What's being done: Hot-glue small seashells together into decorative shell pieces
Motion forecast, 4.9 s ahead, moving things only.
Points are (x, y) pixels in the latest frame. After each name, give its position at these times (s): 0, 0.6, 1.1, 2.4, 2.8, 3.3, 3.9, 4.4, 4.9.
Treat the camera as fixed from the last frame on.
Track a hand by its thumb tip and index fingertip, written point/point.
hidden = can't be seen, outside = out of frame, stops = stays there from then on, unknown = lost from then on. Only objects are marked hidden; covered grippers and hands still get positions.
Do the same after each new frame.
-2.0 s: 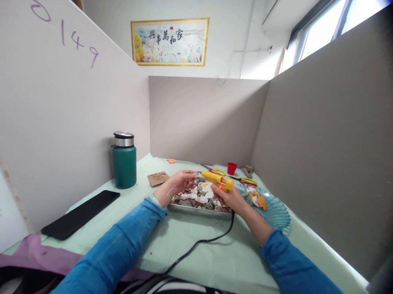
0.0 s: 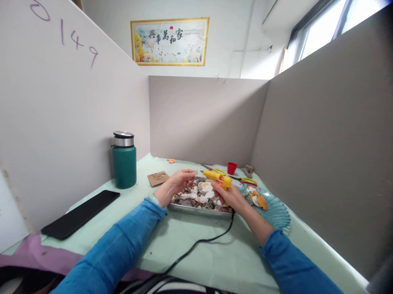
yellow hot glue gun: (217, 179) (207, 188) (206, 192) (206, 196) stops
small seashell: (196, 174) (194, 171) (196, 172) (202, 179) (206, 179) stops
left hand: (196, 175)/(197, 173) (195, 171)/(193, 171) (197, 172)/(197, 171) (203, 180)/(203, 180) stops
right hand: (212, 183)/(217, 196) (209, 189)/(211, 184) (217, 192)/(212, 196) (216, 183)/(215, 182) (212, 182)/(211, 181) (213, 184)/(209, 178) (211, 185)/(212, 176) stops

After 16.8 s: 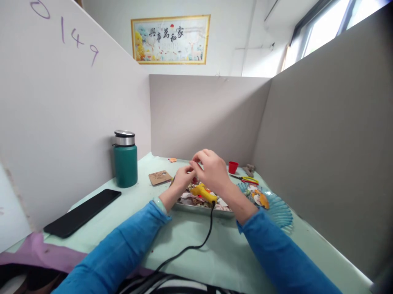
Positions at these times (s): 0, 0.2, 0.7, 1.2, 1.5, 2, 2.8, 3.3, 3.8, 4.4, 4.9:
small seashell: (198, 172) (197, 171) (200, 177) (202, 177) (205, 176) (204, 177) (204, 176) (204, 176) (203, 176) (205, 175) (206, 174)
glued seashell cluster: (198, 174) (197, 173) (200, 179) (202, 179) (205, 180) (204, 179) (204, 178) (204, 178) (203, 177) stops
left hand: (200, 174)/(200, 173) (198, 173)/(198, 172) (202, 179)/(202, 178) (203, 177)/(203, 176) (208, 177)/(207, 176) (204, 178)/(204, 178) (204, 177)/(203, 177) (204, 177)/(204, 177) (202, 178)/(205, 177) (203, 178)/(209, 174) (206, 177)/(208, 173)
right hand: (191, 161)/(193, 164) (199, 171)/(199, 173) (205, 179)/(202, 179) (206, 176)/(204, 177) (209, 176)/(208, 178) (207, 178)/(206, 179) (208, 177)/(207, 178) (207, 177)/(206, 178) (207, 178)/(206, 178) (208, 177)/(208, 178) (210, 175)/(209, 176)

